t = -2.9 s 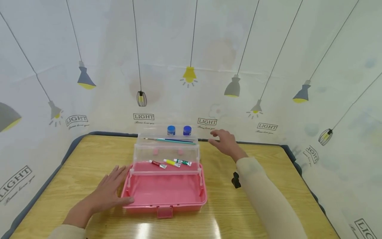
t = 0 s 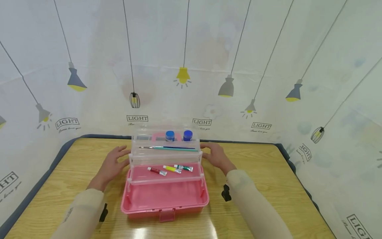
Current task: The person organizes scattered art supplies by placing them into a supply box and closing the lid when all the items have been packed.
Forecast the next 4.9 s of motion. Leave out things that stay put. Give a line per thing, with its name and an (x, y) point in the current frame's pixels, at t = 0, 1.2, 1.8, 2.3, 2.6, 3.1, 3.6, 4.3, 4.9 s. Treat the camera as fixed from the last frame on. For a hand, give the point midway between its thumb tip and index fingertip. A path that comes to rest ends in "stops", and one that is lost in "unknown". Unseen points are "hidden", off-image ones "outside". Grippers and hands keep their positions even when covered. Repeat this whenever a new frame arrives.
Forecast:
pink supply box with clear lid: (165, 175) (179, 163) (181, 163) (181, 166) (181, 168) (181, 165) (181, 162) stops
left hand: (135, 153) (146, 145) (147, 146) (146, 149) (146, 153) (147, 155) (148, 155) (150, 153) (155, 159)
right hand: (200, 148) (211, 142) (214, 142) (215, 148) (216, 151) (216, 153) (215, 154) (219, 153) (205, 165)

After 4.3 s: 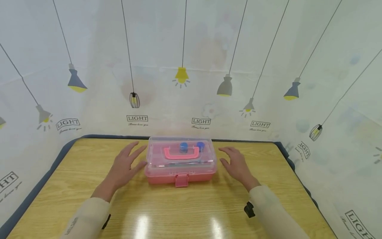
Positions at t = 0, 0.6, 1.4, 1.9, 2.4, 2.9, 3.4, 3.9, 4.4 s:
left hand: (150, 153) (155, 158) (155, 158) (157, 153) (158, 151) unknown
right hand: (218, 152) (204, 164) (190, 182) (191, 178) (189, 177) (189, 178) (189, 180) (190, 175) (189, 166)

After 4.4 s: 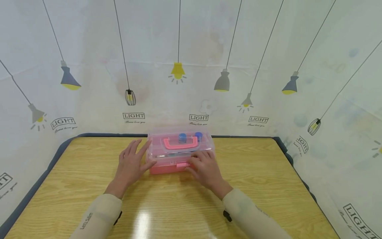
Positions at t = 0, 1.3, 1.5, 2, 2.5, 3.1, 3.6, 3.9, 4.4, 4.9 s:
right hand: (187, 163) (188, 158) (188, 159) (188, 159) (191, 153) stops

